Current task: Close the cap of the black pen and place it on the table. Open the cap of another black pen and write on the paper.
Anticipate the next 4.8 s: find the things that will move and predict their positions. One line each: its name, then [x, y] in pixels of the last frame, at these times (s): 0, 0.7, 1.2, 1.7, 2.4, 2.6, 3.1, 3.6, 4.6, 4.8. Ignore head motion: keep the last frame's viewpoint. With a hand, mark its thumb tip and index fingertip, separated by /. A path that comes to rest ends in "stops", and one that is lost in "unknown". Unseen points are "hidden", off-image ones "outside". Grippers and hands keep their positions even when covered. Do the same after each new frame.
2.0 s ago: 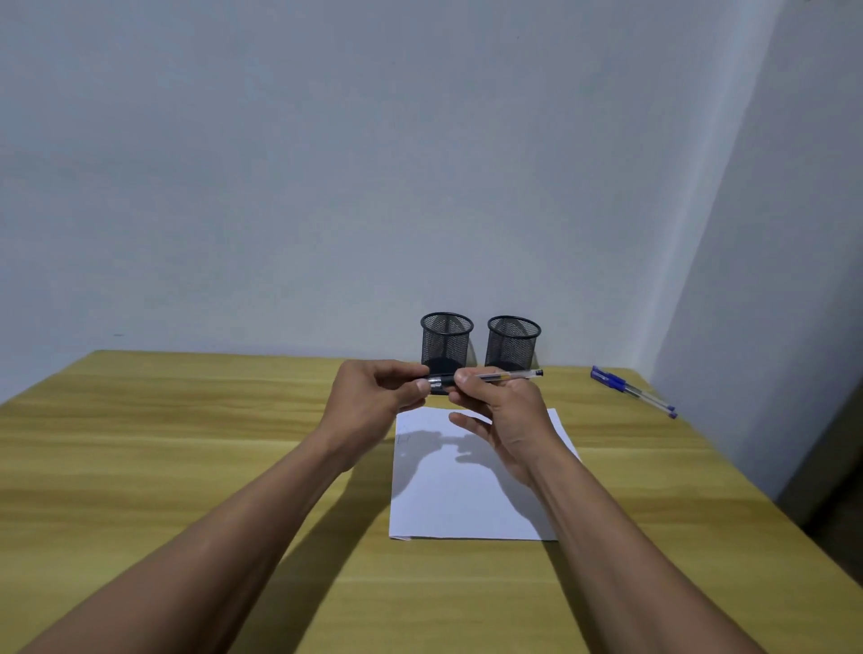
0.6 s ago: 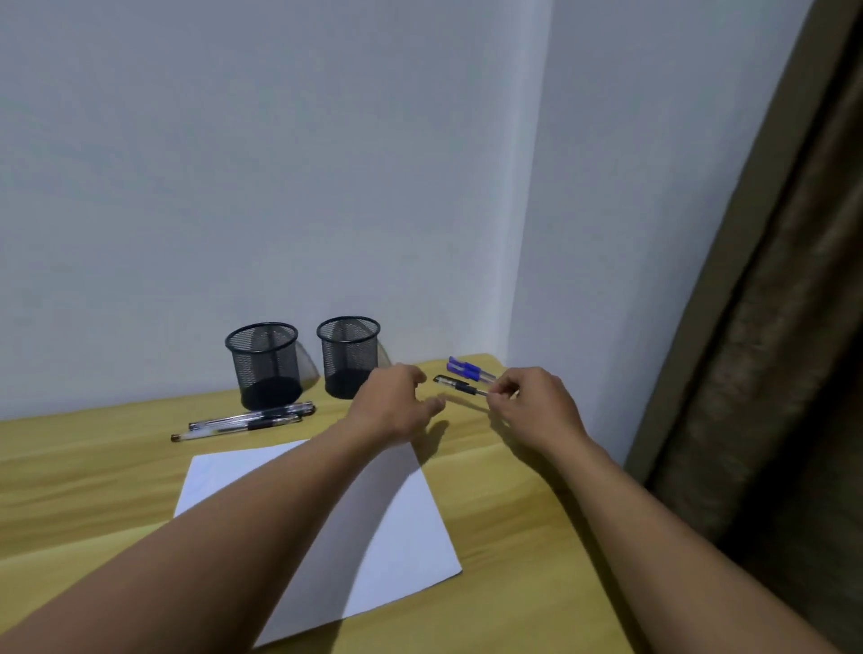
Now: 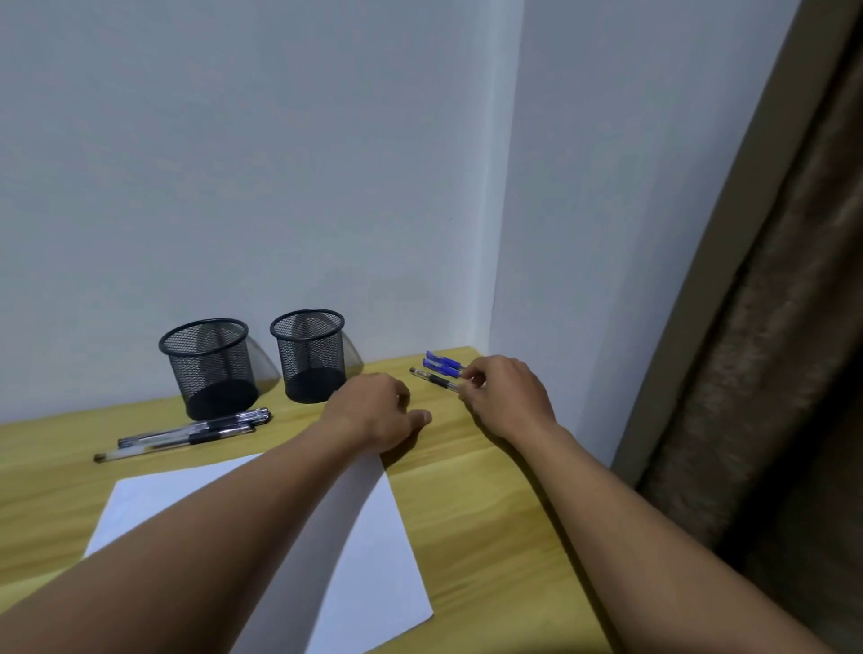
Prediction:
black pen with white label: [175, 444] [175, 444] [148, 453] [111, 421] [94, 445] [89, 442] [76, 457] [81, 451] [87, 489] [112, 505]
pen cap with black clip: hidden hidden hidden hidden [41, 456] [36, 454] [22, 470] [23, 464] [22, 490] [71, 490]
left hand: [431, 408]/[406, 395] [174, 430]/[179, 416] [112, 453]/[125, 443] [52, 409]/[71, 381] [30, 460]/[51, 443] [27, 457]/[34, 444] [6, 465]/[14, 464] [12, 467]/[16, 468] [9, 509]/[9, 496] [72, 497]/[72, 492]
right hand: [462, 381]/[463, 375] [295, 417]/[292, 408] [234, 432]/[214, 436] [175, 423]/[187, 422] [88, 440]/[83, 439] [85, 436]/[81, 439] [74, 447]/[70, 451] [79, 442]/[74, 447] [89, 487]/[84, 499] [105, 497]/[104, 519]

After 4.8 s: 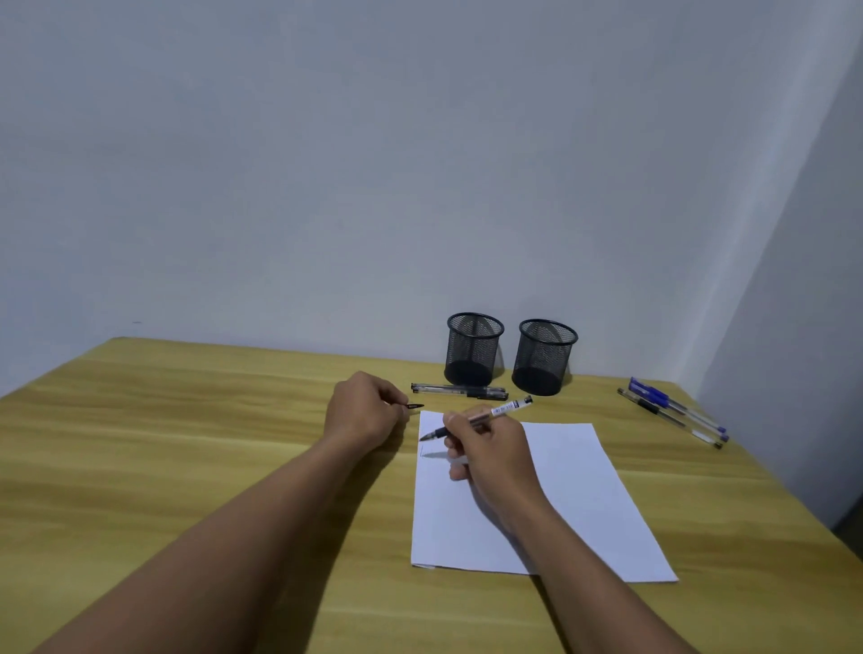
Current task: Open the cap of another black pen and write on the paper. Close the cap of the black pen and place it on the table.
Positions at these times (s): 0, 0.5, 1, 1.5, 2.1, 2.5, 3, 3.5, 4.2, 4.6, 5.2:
black pen with white label: [476, 419] [479, 424] [477, 432] [472, 437] [480, 434] [488, 428] [499, 392] [512, 390] [535, 383] [523, 375] [557, 389]
pen cap with black clip: [409, 406] [416, 412] [416, 412] [416, 412] [416, 412] [416, 412] [416, 412] [420, 393] [474, 378] [462, 373] [500, 374]
left hand: [407, 410]/[410, 407] [408, 424]/[408, 414] [427, 489]/[415, 445] [424, 482]/[411, 439] [425, 484]/[411, 442] [424, 480]/[412, 441] [409, 410]/[397, 400] [407, 393]/[415, 391] [466, 376]/[469, 371] [453, 373]/[456, 368] [489, 369]/[494, 368]
right hand: [449, 415]/[444, 428] [446, 428]/[445, 438] [446, 436]/[451, 450] [439, 444]/[445, 456] [452, 443]/[456, 456] [456, 435]/[458, 446] [465, 391]/[466, 400] [483, 390]/[481, 391] [503, 372]/[503, 375] [486, 367]/[487, 368] [564, 391]/[556, 386]

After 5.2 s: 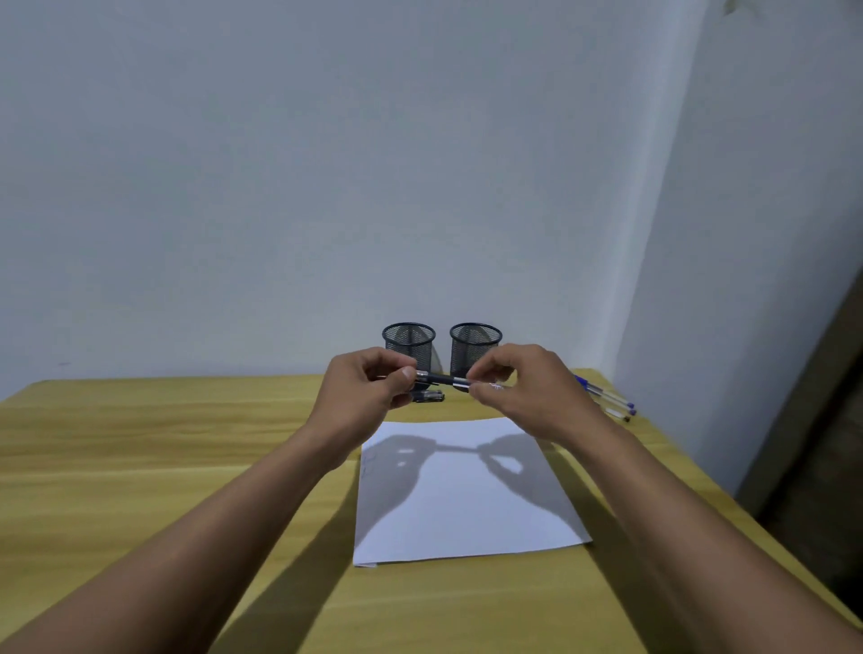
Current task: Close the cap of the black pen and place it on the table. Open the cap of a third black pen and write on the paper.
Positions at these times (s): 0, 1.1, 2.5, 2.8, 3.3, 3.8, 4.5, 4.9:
black pen with white label: [468, 384] [587, 402] [582, 410] stops
black pen with whitish barrel: [396, 398] [396, 398] [405, 399] [401, 406] [398, 365] [444, 361] [456, 389] [425, 429]
pen cap with black clip: hidden hidden hidden hidden hidden [389, 380] [340, 423] [345, 421]
left hand: [409, 373]/[413, 372] [569, 416]/[537, 404] [374, 399]/[371, 405] [359, 403]/[369, 402] [361, 358]/[365, 332] [382, 385]/[387, 380] [331, 416]/[335, 415] [339, 420]/[342, 414]
right hand: [475, 385]/[467, 382] [593, 400]/[592, 402] [440, 400]/[428, 404] [427, 400]/[420, 402] [417, 376]/[417, 385] [406, 371]/[410, 366] [420, 401]/[421, 401] [389, 438]/[392, 447]

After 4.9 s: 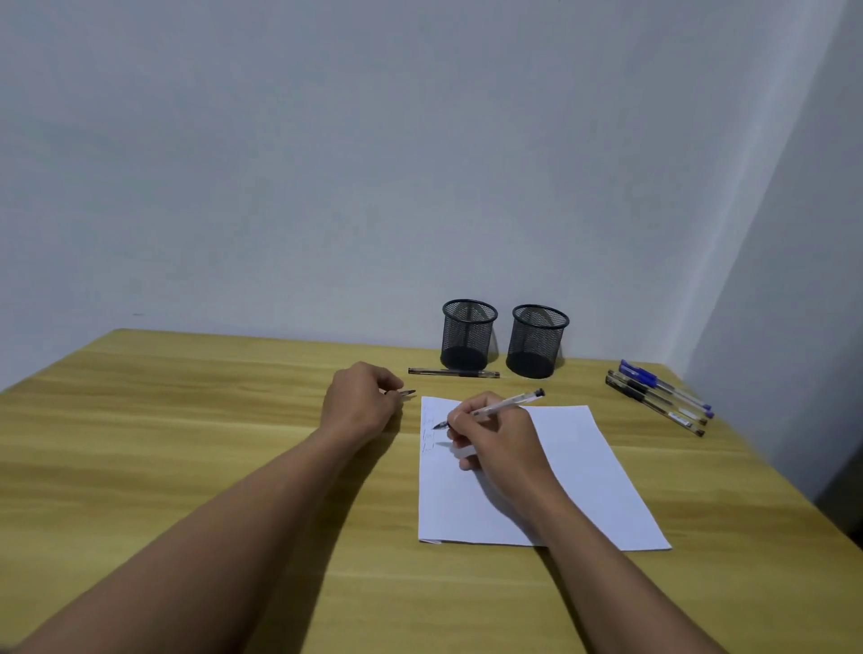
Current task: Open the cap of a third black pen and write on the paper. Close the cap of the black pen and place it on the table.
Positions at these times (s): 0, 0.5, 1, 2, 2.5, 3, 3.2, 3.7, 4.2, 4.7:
black pen with whitish barrel: [488, 410] [484, 417] [471, 419] [464, 431] [469, 429] [495, 393] [510, 372] [522, 358] [536, 344] [532, 346]
pen cap with black clip: [405, 394] [419, 388] [417, 392] [417, 392] [417, 392] [417, 392] [420, 388] [433, 367] [477, 349] [470, 345]
left hand: [398, 392]/[401, 386] [416, 386]/[415, 375] [415, 473]/[407, 438] [412, 472]/[404, 440] [412, 472]/[404, 440] [396, 417]/[398, 426] [410, 379]/[406, 380] [425, 369]/[429, 366] [465, 351]/[465, 343] [459, 348]/[460, 339]
right hand: [454, 415]/[455, 425] [449, 421]/[445, 429] [437, 427]/[433, 436] [428, 442]/[436, 453] [437, 442]/[444, 453] [460, 398]/[460, 406] [481, 376]/[479, 383] [492, 359]/[494, 357] [501, 341]/[507, 340] [491, 342]/[492, 341]

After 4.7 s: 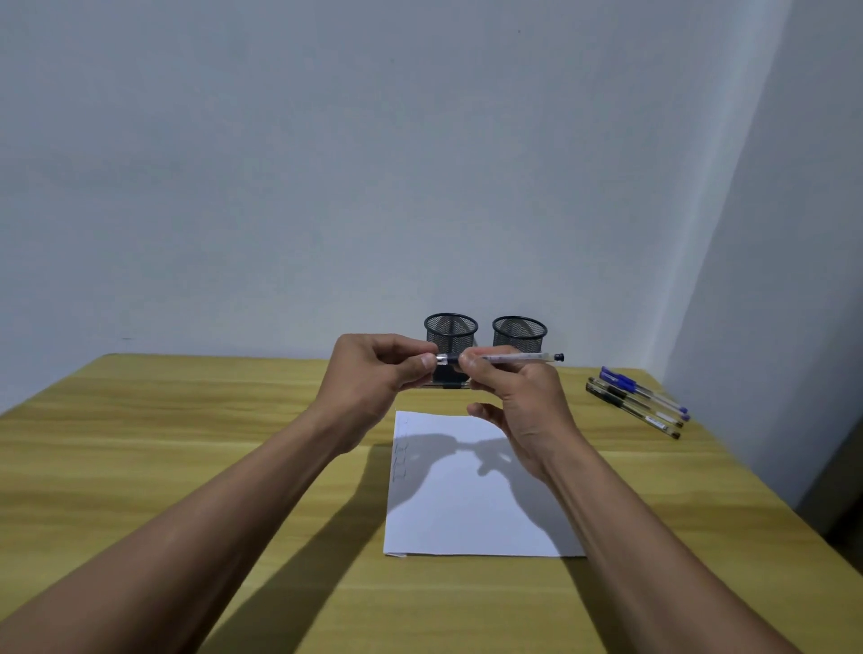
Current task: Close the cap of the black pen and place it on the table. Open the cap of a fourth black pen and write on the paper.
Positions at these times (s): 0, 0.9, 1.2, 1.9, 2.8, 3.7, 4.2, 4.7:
black pen with whitish barrel: [498, 357] [542, 372] [632, 389] [635, 412] [629, 417] stops
black pen with dark barrel: [441, 386] [441, 386] [441, 386] [441, 386] [441, 386] [452, 344] [489, 369] [455, 368]
pen cap with black clip: [441, 359] [492, 361] hidden hidden hidden hidden hidden hidden
pen cap with black clip: hidden hidden hidden hidden hidden hidden [434, 376] [400, 376]
left hand: [431, 361]/[432, 353] [481, 353]/[484, 352] [569, 379]/[554, 368] [616, 424]/[574, 417] [423, 379]/[418, 365] [414, 349]/[402, 319] [426, 384]/[431, 371] [389, 378]/[396, 372]
right hand: [461, 355]/[462, 354] [550, 376]/[545, 376] [648, 398]/[640, 401] [638, 404]/[641, 399] [488, 388]/[481, 384] [460, 369]/[466, 367] [450, 371]/[451, 372] [418, 374]/[418, 372]

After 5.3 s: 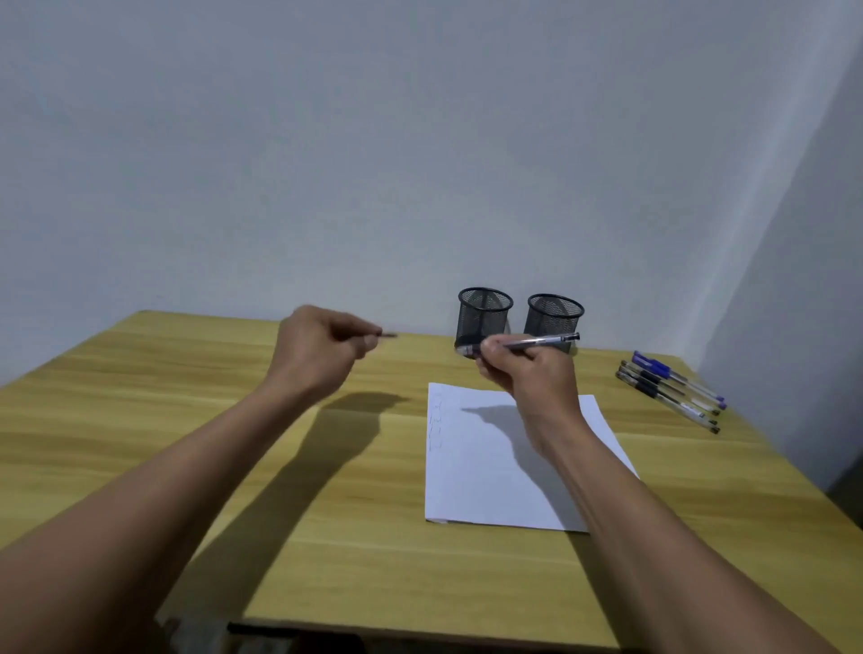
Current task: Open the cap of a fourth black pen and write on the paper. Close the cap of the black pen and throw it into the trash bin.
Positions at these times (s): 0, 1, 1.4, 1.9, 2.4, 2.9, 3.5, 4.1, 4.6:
black pen with dark barrel: [518, 344] [484, 405] [487, 419] [482, 424] [492, 422] [496, 421] [530, 382] [557, 374] [548, 355]
pen cap with black clip: [383, 336] [411, 400] [411, 400] [411, 400] [411, 400] [411, 400] [414, 398] [478, 381] [486, 361]
left hand: [383, 342]/[390, 335] [429, 454]/[418, 425] [432, 466]/[420, 431] [430, 466]/[420, 431] [432, 467]/[420, 431] [433, 468]/[420, 431] [411, 390]/[409, 389] [466, 381]/[469, 373] [476, 362]/[481, 358]
right hand: [481, 346]/[480, 345] [450, 410]/[459, 422] [448, 429]/[452, 439] [447, 433]/[455, 443] [458, 432]/[466, 443] [467, 434]/[475, 445] [498, 385]/[496, 396] [513, 373]/[514, 370] [505, 353]/[502, 352]

